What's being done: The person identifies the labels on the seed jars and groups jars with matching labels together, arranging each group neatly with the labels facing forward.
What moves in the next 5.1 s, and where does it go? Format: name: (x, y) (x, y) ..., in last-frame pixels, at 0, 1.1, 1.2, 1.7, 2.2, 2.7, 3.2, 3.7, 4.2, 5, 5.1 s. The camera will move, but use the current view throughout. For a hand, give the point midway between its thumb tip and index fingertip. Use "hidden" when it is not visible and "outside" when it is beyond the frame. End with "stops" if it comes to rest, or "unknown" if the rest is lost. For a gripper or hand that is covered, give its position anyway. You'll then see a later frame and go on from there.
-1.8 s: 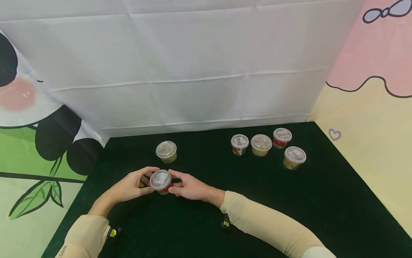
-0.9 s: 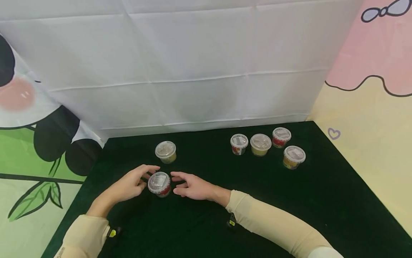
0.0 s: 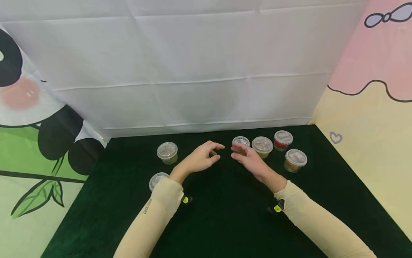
seed jar with red label: (241, 143) (241, 146) (241, 146) (241, 146) (241, 146) (240, 146) (236, 145) (230, 146) (228, 147) (221, 150) (220, 151)
left hand: (215, 152) (230, 143) (230, 143) (230, 143) (231, 145) (231, 149) (227, 146) (221, 141) (218, 140) (209, 145) (208, 146)
right hand: (225, 149) (239, 154) (239, 153) (240, 153) (240, 153) (239, 153) (237, 151) (235, 149) (232, 146) (224, 150) (223, 150)

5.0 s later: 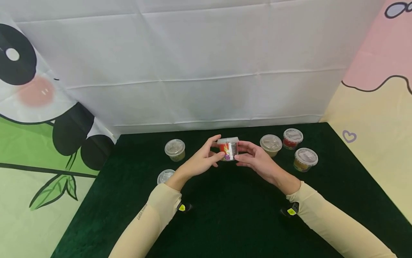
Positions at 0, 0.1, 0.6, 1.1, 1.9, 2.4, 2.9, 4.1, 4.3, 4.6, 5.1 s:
left hand: (216, 144) (215, 144) (214, 152) stops

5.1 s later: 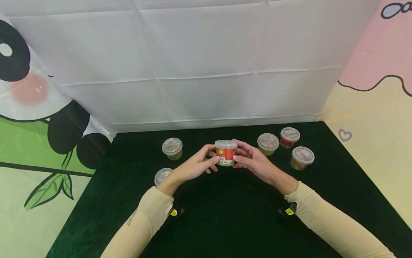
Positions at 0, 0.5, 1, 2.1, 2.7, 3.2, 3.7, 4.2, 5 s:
seed jar with red label: (225, 153) (226, 154) (225, 154) (212, 161) (200, 166) (197, 175) (194, 178) (188, 180) (190, 178)
left hand: (213, 152) (212, 152) (212, 153) (200, 157) (191, 165) (187, 172) (185, 176) (180, 177) (181, 175)
right hand: (229, 147) (226, 149) (228, 148) (215, 155) (202, 162) (197, 168) (194, 173) (189, 174) (190, 172)

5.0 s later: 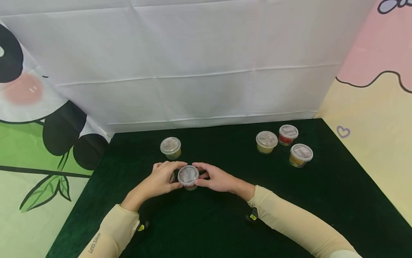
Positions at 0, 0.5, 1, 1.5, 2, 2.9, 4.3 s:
seed jar with yellow label: (301, 156) (301, 156) (301, 156) (301, 156) (301, 156) (300, 155) (275, 151)
left hand: (180, 175) (179, 176) (190, 175) (227, 163) (273, 170) (290, 163) (264, 154)
right hand: (189, 172) (190, 172) (202, 169) (238, 155) (289, 148) (301, 148) (276, 140)

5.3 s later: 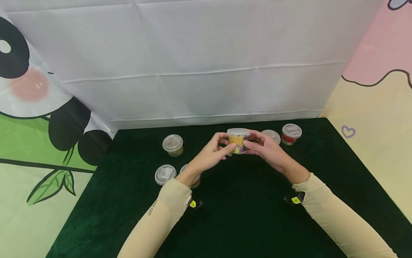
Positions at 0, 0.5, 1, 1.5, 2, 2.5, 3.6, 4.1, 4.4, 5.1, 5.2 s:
seed jar with yellow label: (238, 141) (231, 142) (229, 142) (229, 142) stops
left hand: (226, 140) (219, 141) (218, 141) (218, 142) (215, 140) (214, 138) (216, 140) (213, 138) stops
right hand: (239, 136) (232, 137) stops

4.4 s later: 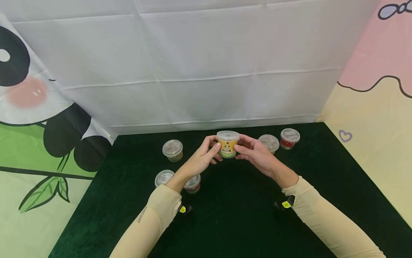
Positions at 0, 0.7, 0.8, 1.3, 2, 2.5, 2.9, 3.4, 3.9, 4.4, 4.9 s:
seed jar with yellow label: (227, 144) (226, 144) (226, 144) (225, 145) (224, 145) (220, 144) (212, 145) (206, 142) (201, 143) (199, 145) (194, 150)
left hand: (214, 141) (213, 142) (212, 142) (211, 141) (210, 143) (206, 143) (201, 143) (197, 137) (194, 140) (190, 143) (187, 146)
right hand: (229, 140) (229, 139) (229, 139) (228, 140) (226, 140) (222, 140) (214, 141) (208, 136) (202, 136) (199, 139) (194, 145)

